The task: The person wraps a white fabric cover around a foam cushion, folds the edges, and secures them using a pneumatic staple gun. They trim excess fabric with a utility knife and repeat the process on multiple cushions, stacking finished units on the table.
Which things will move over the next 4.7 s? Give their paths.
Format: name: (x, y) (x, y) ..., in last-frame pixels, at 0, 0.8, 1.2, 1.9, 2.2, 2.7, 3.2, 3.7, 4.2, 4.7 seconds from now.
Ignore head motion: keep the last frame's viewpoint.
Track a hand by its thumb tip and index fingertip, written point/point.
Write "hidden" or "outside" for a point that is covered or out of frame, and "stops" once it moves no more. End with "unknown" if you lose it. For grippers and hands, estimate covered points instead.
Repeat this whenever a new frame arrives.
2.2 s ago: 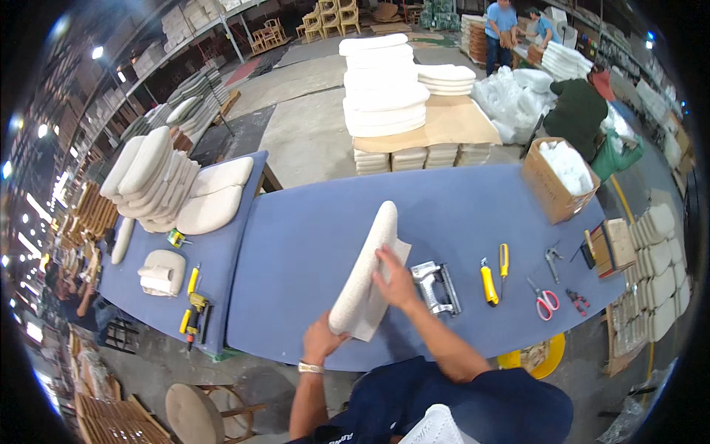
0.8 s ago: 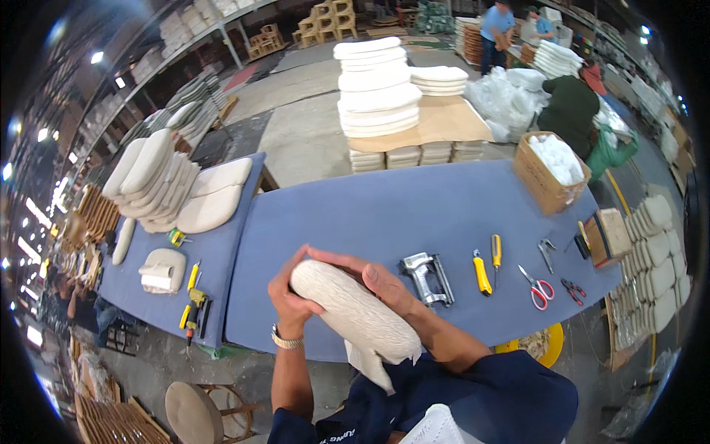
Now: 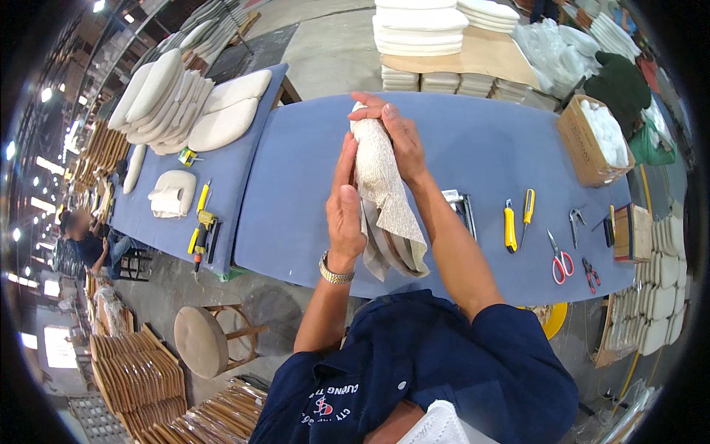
foam cushion with cream fabric cover: (383, 194) (394, 202) (411, 189) (401, 168) (392, 191) (397, 222) (403, 209) (407, 199) (403, 187) (389, 187)
left hand: (353, 183)/(350, 140) (378, 96)/(393, 122) (387, 83)/(399, 110) (401, 181)/(382, 153) (366, 160)/(369, 162) (403, 156)/(406, 137) (414, 144)/(413, 143) (422, 134)/(429, 147) (417, 131)/(427, 143) (410, 134)/(420, 136)
right hand: (389, 107)/(352, 121) (407, 181)/(415, 157) (410, 149)/(419, 153) (411, 132)/(415, 147) (410, 114)/(402, 132) (428, 150)/(418, 163) (416, 148)/(426, 158) (419, 148)/(424, 161) (408, 149)/(417, 154) (403, 167)/(406, 162)

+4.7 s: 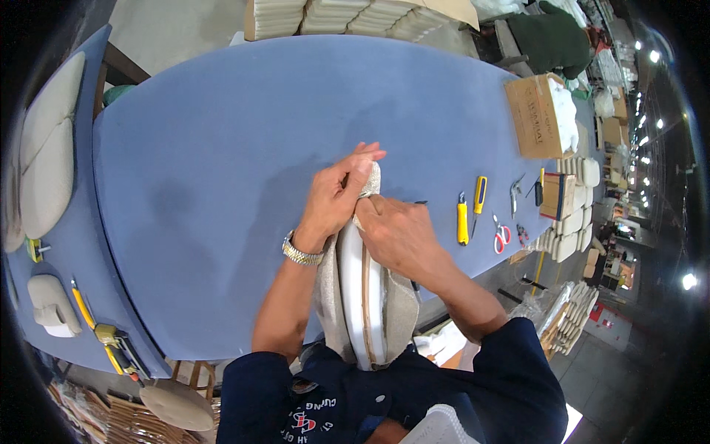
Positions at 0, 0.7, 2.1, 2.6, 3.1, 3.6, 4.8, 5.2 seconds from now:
foam cushion with cream fabric cover: (364, 275) (355, 266) (367, 242) (375, 250) (372, 245) (368, 265) (485, 327) (469, 330)
silver pneumatic staple gun: (414, 238) (404, 224) (441, 211) (447, 204) (439, 212) (424, 198) (440, 267) (440, 267)
left hand: (374, 165)/(381, 156) (365, 188)/(372, 154) (388, 187)/(395, 143) (404, 135)/(404, 171) (399, 132)/(400, 172) (388, 124)/(395, 162) (508, 325)/(502, 315) (504, 318)/(504, 291)
right hand: (365, 220)/(373, 217) (402, 241)/(415, 216) (431, 236)/(410, 167) (435, 233)/(415, 164) (422, 242)/(406, 165) (430, 214)/(416, 159) (557, 267)/(547, 231) (520, 280)/(500, 257)

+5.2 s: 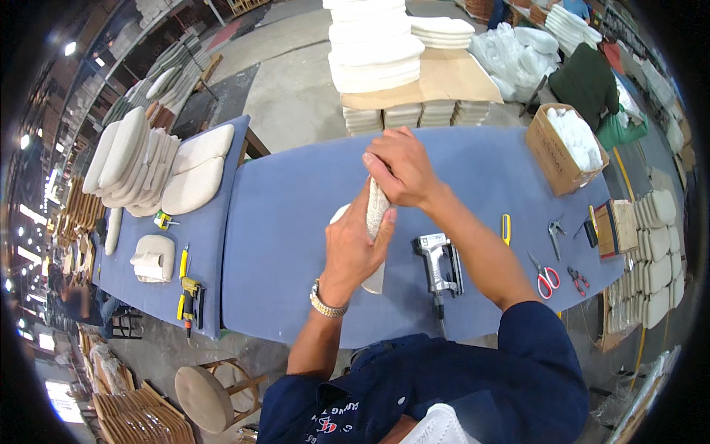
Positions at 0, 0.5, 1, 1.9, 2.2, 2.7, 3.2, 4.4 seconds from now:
foam cushion with cream fabric cover: (369, 220) (379, 212) (376, 215) (343, 321) (350, 336) (375, 306) (373, 304) (364, 306)
left hand: (396, 213)/(369, 178) (394, 224)/(363, 174) (402, 231)/(365, 182) (342, 395)/(316, 344) (342, 427)/(334, 374) (338, 321)/(332, 325) (358, 275)/(349, 279) (386, 239)/(383, 241)
right hand: (363, 162)/(378, 171) (402, 120)/(372, 133) (405, 145)/(378, 120) (383, 226)/(368, 233) (407, 236)/(394, 248) (409, 221)/(404, 233) (392, 231)/(393, 235) (392, 231)/(385, 245)

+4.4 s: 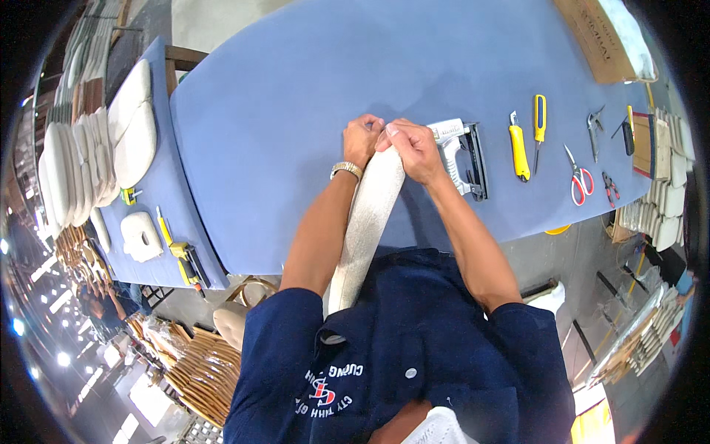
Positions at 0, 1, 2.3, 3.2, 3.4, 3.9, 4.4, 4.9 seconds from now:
foam cushion with cream fabric cover: (367, 222) (369, 221) (330, 169) (262, 186) (230, 180) (304, 189) (335, 160) (321, 152)
left hand: (380, 119)/(376, 120) (368, 143)/(363, 147) (239, 138)/(222, 106) (202, 198)/(152, 146) (167, 216)/(128, 170) (281, 231)/(257, 215) (331, 223)/(306, 178) (310, 219)/(285, 186)
right hand: (389, 126)/(381, 145) (376, 168)/(382, 170) (462, 52)/(272, 7) (255, 218)/(230, 99) (291, 219)/(286, 149) (317, 170)/(274, 157) (345, 160)/(374, 129) (319, 158)/(349, 126)

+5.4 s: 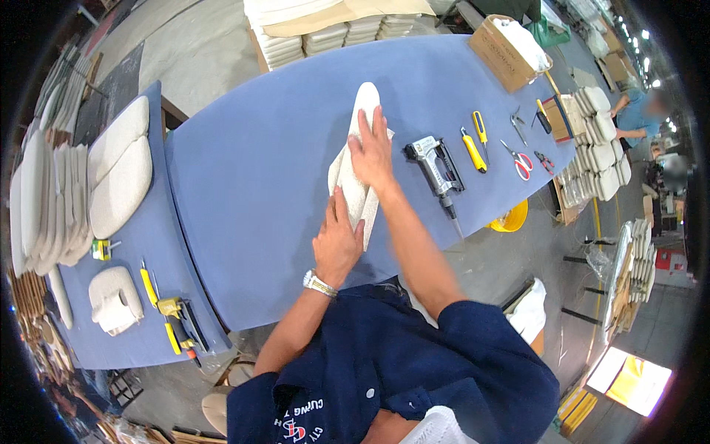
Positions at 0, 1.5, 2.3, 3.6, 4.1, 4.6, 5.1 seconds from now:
foam cushion with cream fabric cover: (357, 166) (332, 223) (314, 200) (333, 246) (346, 250) (355, 259) (354, 252)
left hand: (359, 224)/(334, 188) (314, 229)/(311, 206) (288, 258)/(275, 234) (249, 283)/(276, 267) (261, 294)/(279, 276) (262, 301)/(278, 284) (256, 297)/(271, 282)
right hand: (349, 137)/(361, 111) (323, 212)/(329, 184) (366, 224)/(353, 197) (304, 301)/(297, 298) (305, 319)/(299, 305) (418, 230)/(439, 224) (424, 220)/(430, 217)

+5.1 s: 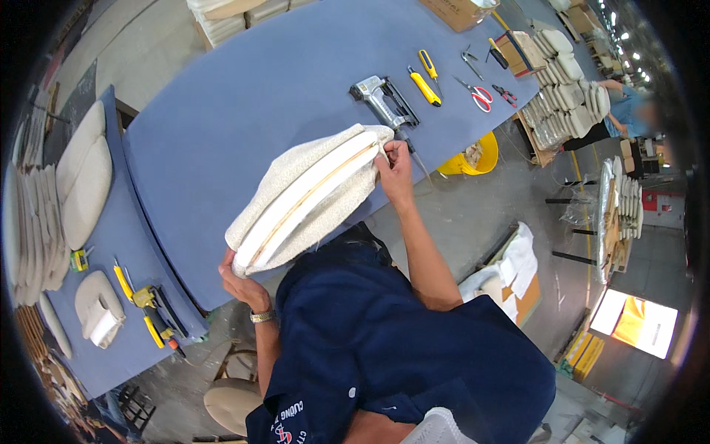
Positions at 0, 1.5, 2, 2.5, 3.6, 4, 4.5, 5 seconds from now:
foam cushion with cream fabric cover: (307, 200) (337, 196) (348, 176) (348, 167) (352, 175) (354, 175) (345, 163) (347, 164)
silver pneumatic staple gun: (384, 103) (384, 103) (384, 103) (384, 103) (384, 103) (384, 103) (378, 106) (423, 119)
left hand: (219, 267)/(233, 250) (293, 300)/(287, 287) (313, 250)/(276, 253) (361, 136)/(348, 97) (364, 108)/(353, 101) (380, 127)/(358, 102) (376, 130)/(359, 103) (377, 132)/(363, 105)
right hand: (376, 155)/(382, 151) (376, 132)/(385, 136) (367, 108)/(374, 114) (364, 112)/(370, 120) (367, 118)/(373, 128) (380, 118)/(374, 128) (370, 123)/(375, 100) (418, 128)/(414, 105)

